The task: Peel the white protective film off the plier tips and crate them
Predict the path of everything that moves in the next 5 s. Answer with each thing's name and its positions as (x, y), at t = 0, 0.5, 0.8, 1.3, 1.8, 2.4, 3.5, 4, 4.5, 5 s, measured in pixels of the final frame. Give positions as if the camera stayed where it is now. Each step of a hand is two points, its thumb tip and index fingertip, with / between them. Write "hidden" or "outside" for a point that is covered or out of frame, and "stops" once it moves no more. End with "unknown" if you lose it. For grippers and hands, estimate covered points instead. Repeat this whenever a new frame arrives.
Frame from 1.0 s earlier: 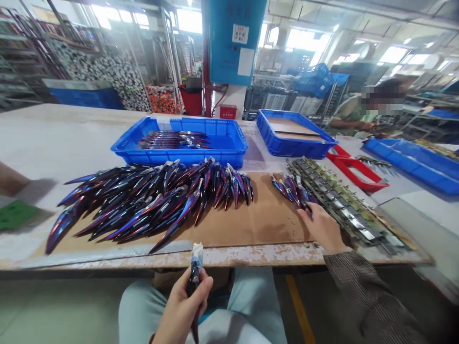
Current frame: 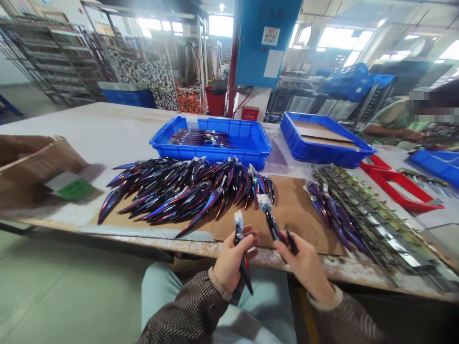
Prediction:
small dark craft knife: (291, 242) (262, 268) (254, 276) (253, 285) (264, 279) (307, 246) (283, 189) (310, 190) (307, 187) (281, 243)
iridescent white-tipped plier piece: (242, 253) (227, 269) (225, 273) (225, 273) (226, 299) (219, 260) (272, 189) (277, 191) stops
iridescent white-tipped plier piece: (271, 220) (237, 263) (236, 267) (239, 264) (244, 283) (231, 258) (279, 188) (284, 193) stops
iridescent white-tipped plier piece: hidden hidden hidden hidden hidden hidden hidden hidden (313, 189) (266, 240)
left hand: (254, 236)/(251, 231) (242, 259)/(245, 254) (243, 273)/(246, 267) (244, 282)/(244, 272) (247, 310)/(250, 298) (238, 259)/(235, 262) (275, 221)/(272, 221) (265, 234)/(263, 233) (264, 241)/(262, 240) (262, 227)/(269, 225)
right hand: (276, 238)/(276, 236) (261, 272)/(255, 282) (253, 277)/(257, 300) (255, 286)/(248, 310) (267, 279)/(261, 301) (308, 252)/(298, 261) (277, 187)/(280, 185) (302, 193)/(307, 188) (310, 182)/(314, 179) (274, 247)/(268, 245)

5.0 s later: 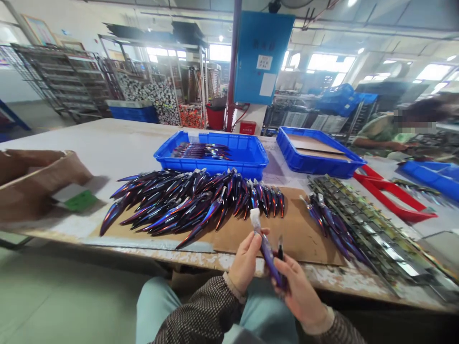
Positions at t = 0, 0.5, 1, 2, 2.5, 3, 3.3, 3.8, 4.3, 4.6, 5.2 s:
small dark craft knife: (280, 252) (261, 273) (254, 274) (259, 292) (272, 283) (329, 246) (319, 217) (320, 221) (278, 275) (277, 273) (267, 273)
iridescent white-tipped plier piece: (266, 248) (242, 250) (243, 255) (245, 271) (250, 286) (212, 265) (222, 270) (228, 268) (244, 264) (239, 260) (240, 259)
iridescent white-tipped plier piece: hidden hidden hidden hidden hidden hidden (312, 207) (308, 214) (260, 264) (250, 258) (255, 256)
left hand: (261, 235)/(268, 234) (244, 251)/(248, 253) (241, 260)/(246, 255) (246, 282)/(248, 267) (249, 305)/(256, 285) (216, 283)/(213, 267) (233, 273)/(231, 271) (245, 258)/(241, 254) (259, 249)/(261, 250) (256, 253)/(254, 249) (257, 265)/(254, 254)
right hand: (273, 256)/(268, 254) (265, 278)/(254, 285) (256, 278)/(250, 292) (260, 295)/(252, 313) (275, 286)/(265, 301) (326, 249)/(314, 255) (316, 221)/(318, 217) (309, 221)/(309, 220) (268, 272)/(264, 270) (276, 273)/(267, 281) (269, 275)/(263, 292)

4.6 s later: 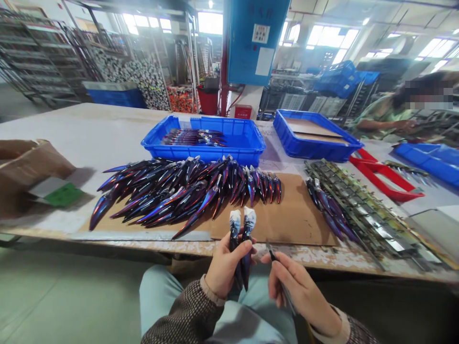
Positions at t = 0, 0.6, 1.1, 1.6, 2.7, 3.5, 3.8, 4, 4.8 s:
small dark craft knife: (273, 258) (263, 259) (264, 269) (267, 266) (262, 269) (332, 228) (268, 249) (277, 219) (282, 181)
iridescent white-tipped plier piece: (235, 248) (236, 248) (237, 255) (235, 261) (230, 264) (209, 254) (247, 230) (267, 216) (271, 185)
iridescent white-tipped plier piece: (247, 247) (251, 244) (254, 251) (253, 254) (248, 256) (221, 251) (256, 230) (274, 215) (278, 185)
left hand: (253, 241)/(250, 237) (254, 252)/(251, 241) (259, 266)/(255, 253) (258, 272)/(256, 260) (255, 274)/(253, 265) (229, 265)/(227, 260) (257, 222)/(255, 224) (266, 196)/(275, 205) (236, 216)/(245, 213)
right hand: (273, 259)/(264, 265) (266, 261)/(260, 276) (269, 273)/(262, 290) (271, 270)/(264, 288) (265, 272)/(261, 292) (316, 237)/(309, 248) (260, 248)/(261, 237) (265, 224)/(271, 210) (277, 181)/(281, 177)

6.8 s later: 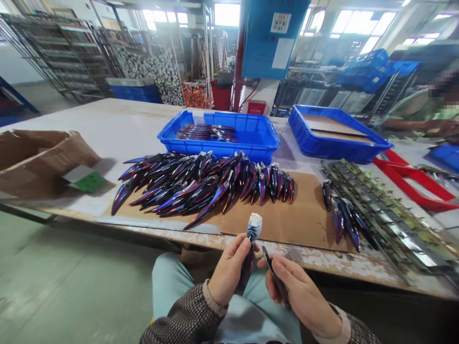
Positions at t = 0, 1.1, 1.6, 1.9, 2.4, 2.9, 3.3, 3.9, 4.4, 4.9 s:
small dark craft knife: (269, 262) (259, 264) (257, 267) (261, 278) (271, 268) (290, 278) (337, 218) (321, 184) (271, 259) (259, 266)
iridescent white-tipped plier piece: (250, 248) (246, 249) (245, 249) (248, 256) (252, 267) (246, 276) (218, 246) (227, 258) (251, 245) (233, 260)
iridescent white-tipped plier piece: (327, 194) (327, 194) (327, 194) (327, 194) (327, 194) (327, 194) (327, 194) (329, 189) (261, 239) (244, 257)
left hand: (251, 240)/(256, 246) (247, 250)/(251, 247) (245, 255)/(247, 245) (244, 269)/(247, 253) (246, 286)/(248, 262) (241, 291)/(252, 275) (227, 255)/(224, 247) (246, 249)/(242, 243) (264, 231)/(261, 228) (249, 254)/(251, 249)
right hand: (272, 258)/(262, 272) (261, 269)/(257, 281) (261, 269)/(255, 285) (265, 282)/(257, 298) (273, 275)/(265, 285) (291, 281)/(288, 289) (337, 222)/(333, 223) (318, 189)/(323, 187) (270, 260)/(267, 242) (261, 269)/(257, 281)

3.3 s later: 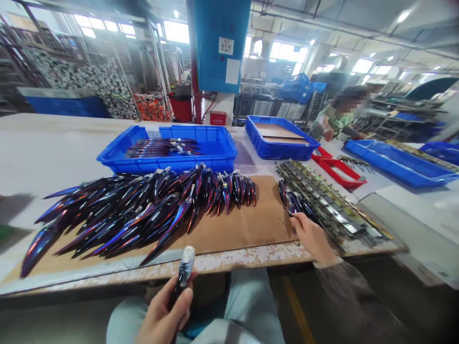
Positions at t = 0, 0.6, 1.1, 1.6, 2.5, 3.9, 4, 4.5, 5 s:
small dark craft knife: (291, 215) (277, 186) (240, 273) (227, 287) (232, 301) (272, 199) (271, 186) (272, 187) (296, 196)
iridescent white-tipped plier piece: (183, 277) (194, 290) (213, 268) (190, 293) (192, 308) (258, 192) (261, 184) (260, 190) (259, 195)
iridescent white-tipped plier piece: (283, 191) (283, 190) (224, 257) (202, 286) (208, 290) (266, 194) (266, 185) (267, 188) (265, 194)
left hand: (189, 287)/(189, 277) (211, 273)/(210, 265) (227, 247)/(226, 243) (212, 278)/(217, 271) (217, 310)/(225, 306) (230, 221)/(239, 217) (229, 228)/(239, 224) (221, 243)/(230, 240) (228, 249)/(233, 250)
right hand: (291, 218)/(290, 220) (275, 191)/(279, 188) (240, 274)/(235, 256) (228, 290)/(228, 304) (233, 306)/(226, 318) (259, 200)/(263, 195) (260, 190)/(263, 187) (269, 189)/(272, 185) (292, 197)/(295, 194)

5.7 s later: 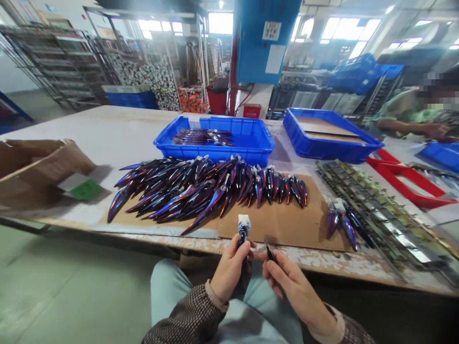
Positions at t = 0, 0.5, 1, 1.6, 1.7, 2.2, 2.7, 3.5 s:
small dark craft knife: (270, 254) (254, 268) (253, 269) (259, 286) (259, 286) (256, 286) (251, 284) (263, 274)
iridescent white-tipped plier piece: (244, 245) (242, 247) (244, 251) (245, 266) (244, 267) (240, 270) (234, 262) (247, 274)
left hand: (252, 241)/(254, 242) (244, 253)/(249, 254) (245, 259)/(249, 252) (245, 282)/(248, 262) (244, 285)/(247, 264) (243, 289)/(244, 274) (239, 276)/(242, 271) (249, 296)/(251, 272)
right hand: (264, 261)/(258, 260) (256, 272)/(251, 285) (256, 274)/(251, 289) (262, 289)/(253, 306) (261, 289)/(251, 304) (257, 290)/(251, 311) (252, 290)/(247, 308) (264, 278)/(254, 294)

